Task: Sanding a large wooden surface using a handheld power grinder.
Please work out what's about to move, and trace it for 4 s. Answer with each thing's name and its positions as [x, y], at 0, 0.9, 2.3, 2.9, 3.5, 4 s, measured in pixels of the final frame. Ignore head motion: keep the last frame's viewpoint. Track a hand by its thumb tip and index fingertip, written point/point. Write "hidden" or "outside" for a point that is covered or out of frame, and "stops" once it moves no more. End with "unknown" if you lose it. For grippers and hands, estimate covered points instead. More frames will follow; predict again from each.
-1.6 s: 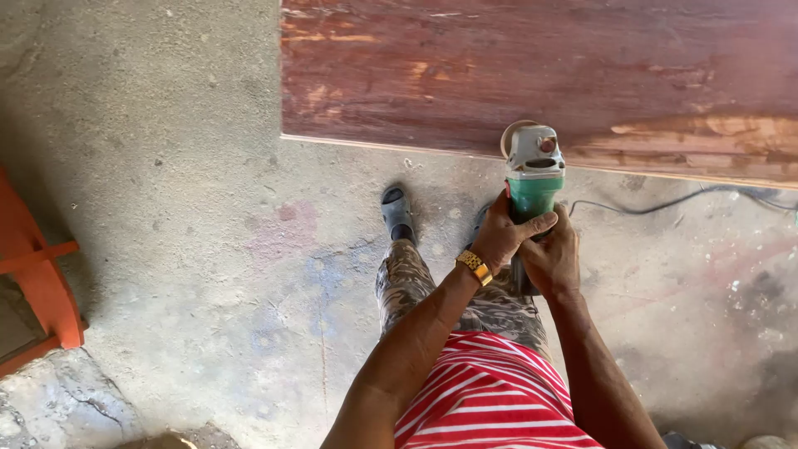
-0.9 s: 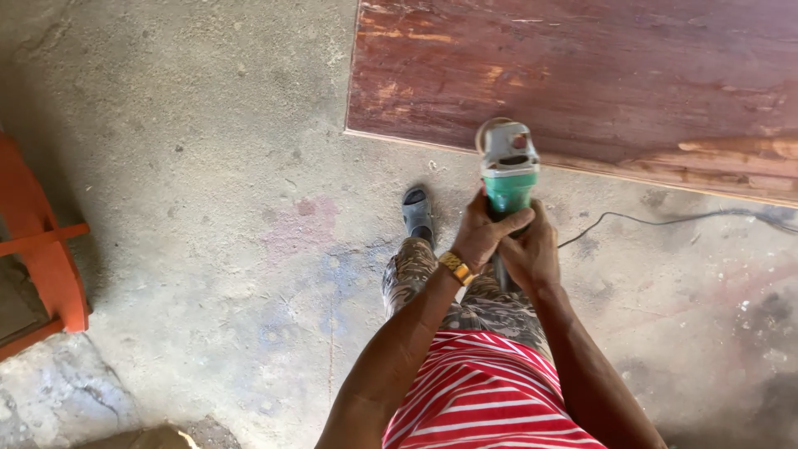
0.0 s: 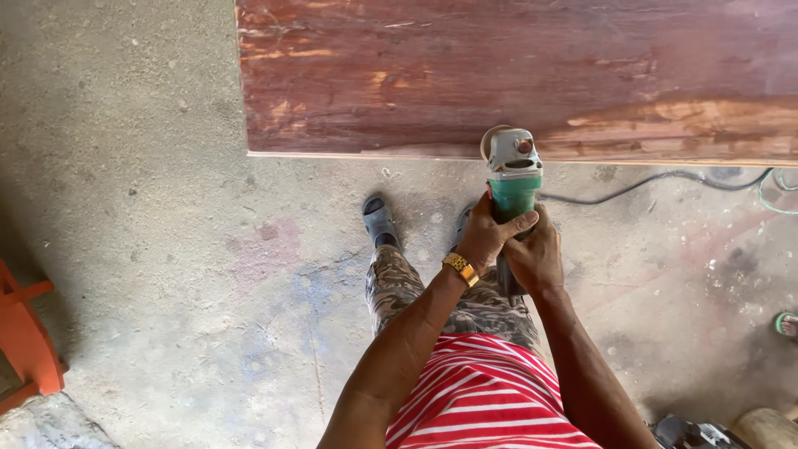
green and silver angle grinder: [514, 192] [528, 194] [480, 194] [587, 192] [512, 193] [434, 189]
left hand: [533, 216]/[521, 194] [549, 220]/[535, 195] [500, 216]/[489, 194] [608, 218]/[595, 202] [531, 217]/[517, 192] [451, 210]/[444, 187]
right hand: [502, 226]/[514, 214] [514, 229]/[524, 212] [472, 227]/[485, 218] [568, 227]/[579, 218] [499, 228]/[510, 215] [426, 227]/[441, 206]

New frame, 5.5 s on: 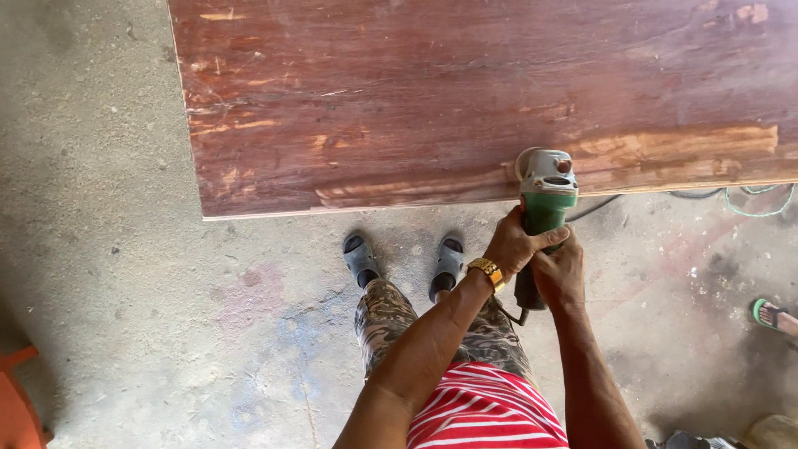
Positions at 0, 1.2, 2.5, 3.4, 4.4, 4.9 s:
green and silver angle grinder: [547, 208] [355, 210] [382, 225] [299, 228] [364, 222] [359, 226]
left hand: [565, 233]/[554, 216] [374, 228]/[369, 205] [404, 263]/[389, 220] [320, 261]/[309, 222] [386, 256]/[373, 220] [382, 260]/[368, 223]
right hand: [532, 243]/[541, 233] [350, 246]/[362, 226] [369, 268]/[383, 247] [293, 274]/[309, 249] [354, 266]/[367, 243] [348, 270]/[361, 247]

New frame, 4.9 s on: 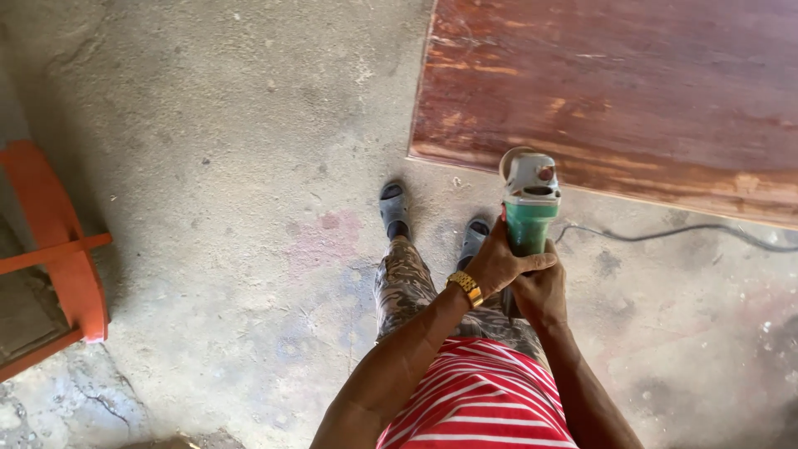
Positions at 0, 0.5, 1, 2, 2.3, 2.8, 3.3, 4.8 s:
green and silver angle grinder: [529, 218] [432, 199] [559, 216] [499, 199] [463, 191] [476, 196] [543, 206] [560, 204]
left hand: [553, 259]/[533, 217] [461, 236]/[445, 204] [582, 261]/[562, 218] [524, 240]/[506, 195] [489, 229]/[473, 190] [500, 235]/[485, 195] [564, 250]/[547, 206] [581, 248]/[564, 206]
right hand: [506, 260]/[521, 239] [426, 250]/[440, 225] [535, 259]/[546, 238] [478, 243]/[493, 224] [447, 237]/[462, 214] [459, 240]/[473, 218] [515, 248]/[531, 227] [532, 244]/[545, 226]

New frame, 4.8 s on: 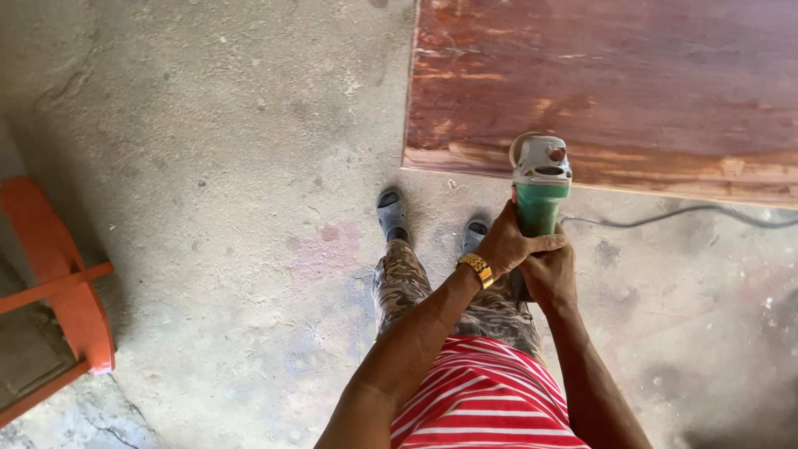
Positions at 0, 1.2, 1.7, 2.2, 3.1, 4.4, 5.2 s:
green and silver angle grinder: [540, 200] [450, 196] [453, 200] [437, 198] [435, 202] [681, 252] [593, 225]
left hand: [564, 241]/[545, 200] [475, 233]/[457, 192] [478, 240]/[458, 198] [464, 235]/[444, 195] [464, 239]/[450, 207] [709, 301]/[676, 253] [625, 270]/[601, 232]
right hand: [515, 241]/[528, 222] [434, 242]/[447, 222] [437, 245]/[451, 227] [426, 245]/[440, 223] [432, 248]/[442, 230] [652, 291]/[664, 273] [580, 272]/[590, 254]

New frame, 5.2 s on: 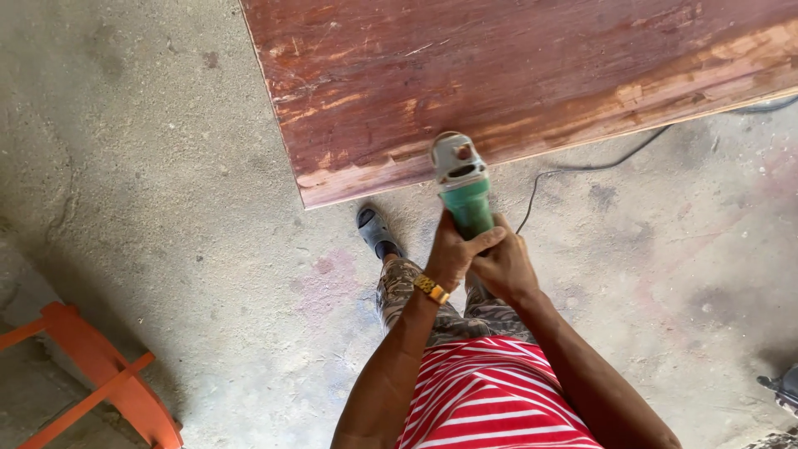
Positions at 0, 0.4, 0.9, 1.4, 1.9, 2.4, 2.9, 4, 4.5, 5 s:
green and silver angle grinder: [465, 197] [508, 196] [628, 187] [588, 176] [517, 178] [404, 185] [455, 189] [345, 208] [353, 212] [350, 223]
left hand: [500, 233]/[479, 200] [541, 235]/[520, 199] [658, 234]/[629, 192] [622, 220]/[586, 175] [551, 217]/[522, 178] [438, 215]/[417, 187] [484, 227]/[461, 191] [377, 233]/[362, 205] [382, 241]/[369, 211] [378, 252]/[360, 215]
right hand: [466, 246]/[477, 224] [502, 246]/[511, 225] [604, 236]/[615, 216] [567, 225]/[578, 204] [503, 228]/[511, 199] [406, 235]/[415, 212] [447, 241]/[456, 217] [349, 255]/[360, 233] [355, 261]/[366, 235] [351, 270]/[359, 240]

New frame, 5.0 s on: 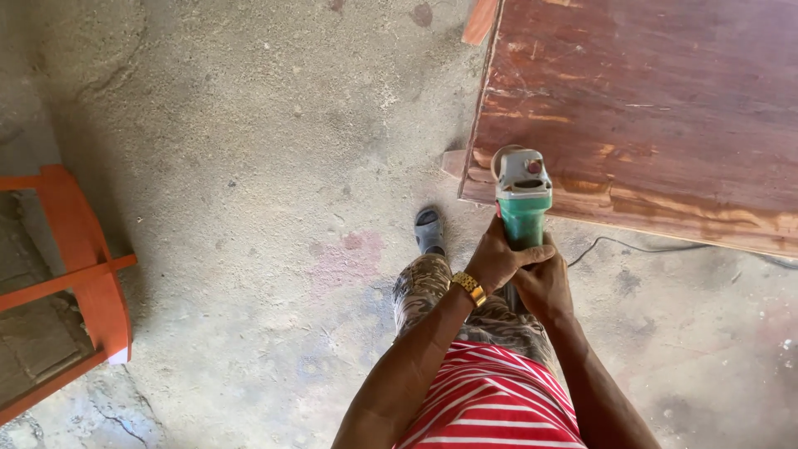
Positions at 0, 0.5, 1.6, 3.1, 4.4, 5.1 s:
green and silver angle grinder: [524, 213] [508, 209] [504, 207] [493, 199] [499, 221] [496, 222]
left hand: [550, 252]/[529, 209] [536, 247]/[513, 207] [532, 243]/[509, 201] [519, 234]/[500, 196] [527, 258]/[499, 213] [523, 259]/[503, 223]
right hand: [508, 257]/[519, 232] [493, 252]/[504, 227] [489, 251]/[503, 229] [483, 245]/[495, 225] [487, 265]/[500, 238] [482, 267]/[496, 245]

